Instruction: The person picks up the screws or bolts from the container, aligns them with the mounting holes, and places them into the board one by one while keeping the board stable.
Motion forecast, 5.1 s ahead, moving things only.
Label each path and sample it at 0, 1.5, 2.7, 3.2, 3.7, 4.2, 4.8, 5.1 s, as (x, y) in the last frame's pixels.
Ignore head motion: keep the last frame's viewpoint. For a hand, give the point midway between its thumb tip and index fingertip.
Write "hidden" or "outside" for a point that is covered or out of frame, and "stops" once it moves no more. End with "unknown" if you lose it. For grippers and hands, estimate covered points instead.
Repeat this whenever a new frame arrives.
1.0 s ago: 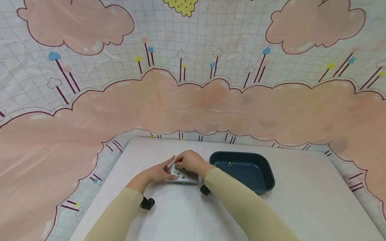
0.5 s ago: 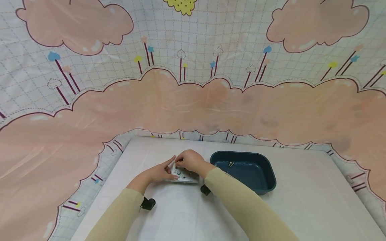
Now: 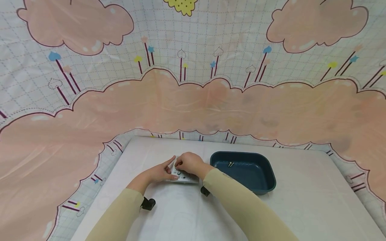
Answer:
right hand: (172, 168) (226, 162) (229, 168) (231, 170) (227, 169) (227, 172) (226, 171) (222, 166)

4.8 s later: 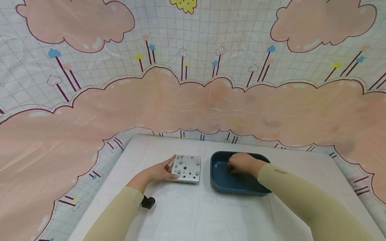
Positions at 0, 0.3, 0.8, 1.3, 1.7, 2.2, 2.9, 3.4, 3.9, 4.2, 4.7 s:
small silver bolt: hidden hidden (222, 162) (212, 162) (197, 165) (189, 169) (190, 173) stops
right hand: (227, 171) (223, 167) (218, 163) (208, 162) (193, 166) (184, 171) (185, 174) (188, 168) (211, 159) (227, 158) (227, 164)

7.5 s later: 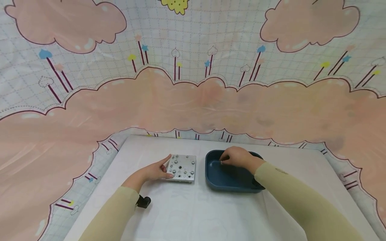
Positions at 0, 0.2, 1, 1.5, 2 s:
small silver bolt: (221, 163) (221, 161) (207, 158) (184, 163) (180, 164)
right hand: (216, 163) (217, 162) (202, 159) (180, 163) (176, 165)

